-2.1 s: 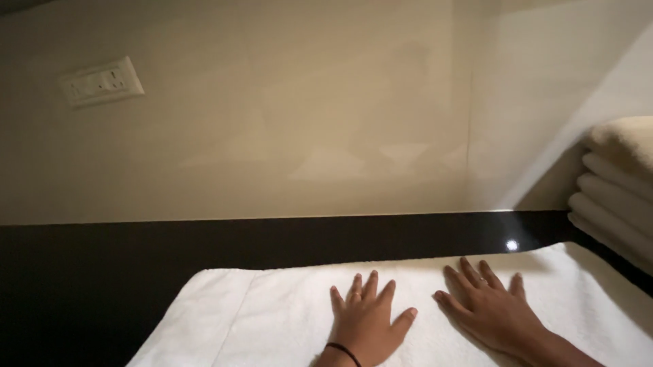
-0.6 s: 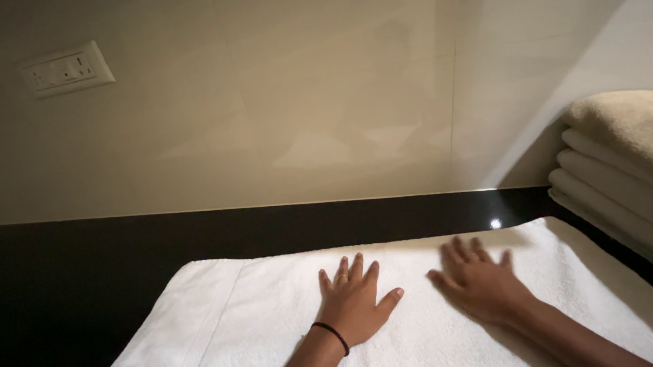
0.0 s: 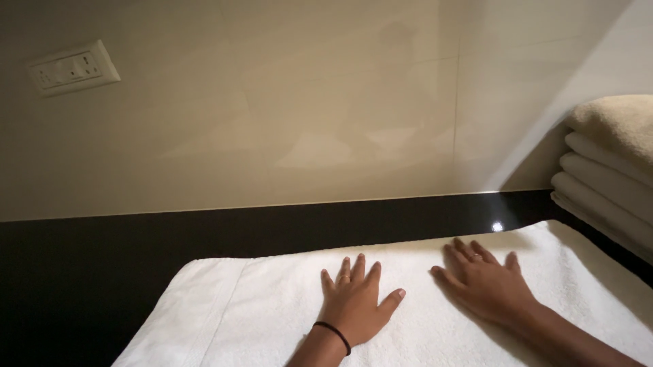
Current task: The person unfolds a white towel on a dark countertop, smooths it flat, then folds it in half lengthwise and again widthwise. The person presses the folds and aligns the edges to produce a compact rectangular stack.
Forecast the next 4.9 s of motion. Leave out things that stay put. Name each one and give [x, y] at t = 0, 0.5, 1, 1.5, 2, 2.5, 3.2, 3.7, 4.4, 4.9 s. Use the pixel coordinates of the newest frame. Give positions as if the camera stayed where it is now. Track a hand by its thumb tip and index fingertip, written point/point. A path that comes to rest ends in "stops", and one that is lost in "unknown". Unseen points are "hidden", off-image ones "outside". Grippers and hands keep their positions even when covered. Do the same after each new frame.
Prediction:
left hand: [402, 293]/[374, 266] [402, 294]/[375, 267] [401, 293]/[374, 266] [401, 292]/[374, 266] [402, 292]/[376, 265] [402, 292]/[375, 265] [393, 286]/[370, 260] [267, 264]/[236, 256] [368, 281]/[349, 256] [280, 265]/[256, 255]
right hand: [431, 276]/[440, 251] [433, 279]/[436, 255] [433, 279]/[433, 257] [434, 276]/[438, 253] [433, 280]/[432, 253] [424, 284]/[421, 257] [458, 261]/[462, 234] stops

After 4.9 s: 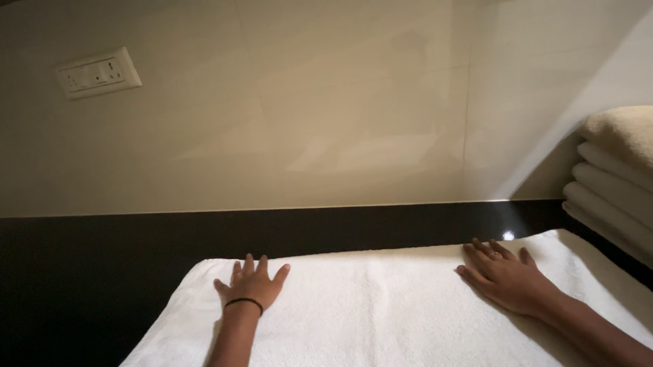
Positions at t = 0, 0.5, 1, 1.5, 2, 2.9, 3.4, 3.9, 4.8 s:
white towel: [406, 320] [406, 320] [406, 320] [385, 295] [382, 290] [380, 290] [374, 291] [373, 276] [386, 266]
left hand: [289, 268]/[267, 257] [381, 293]/[346, 283] [426, 338]/[389, 330] [413, 297]/[369, 291] [403, 278]/[363, 254] [326, 287]/[303, 268] [434, 349]/[415, 312] [417, 341]/[400, 292] [393, 324]/[402, 295]
right hand: [463, 272]/[468, 246] [453, 287]/[466, 272] [452, 321]/[461, 309] [436, 335]/[443, 318] [410, 290]/[421, 258] [410, 292]/[419, 262] [416, 295]/[414, 274] [435, 325]/[413, 285] [480, 320]/[448, 285]

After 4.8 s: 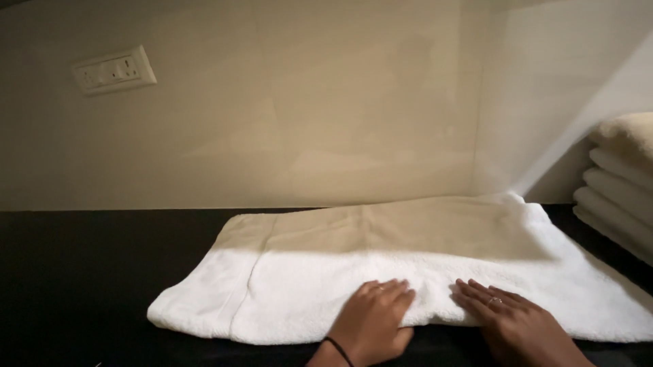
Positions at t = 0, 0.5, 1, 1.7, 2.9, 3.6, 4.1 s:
white towel: [393, 266] [387, 273] [378, 275] [378, 266] [374, 257] [379, 262] [416, 268]
left hand: [399, 325]/[409, 295] [415, 341]/[427, 319] [394, 335]/[419, 315] [336, 316]/[358, 288] [185, 286]/[195, 269] [197, 252]/[194, 256] [355, 312]/[369, 281]
right hand: [487, 324]/[454, 287] [553, 324]/[534, 285] unknown

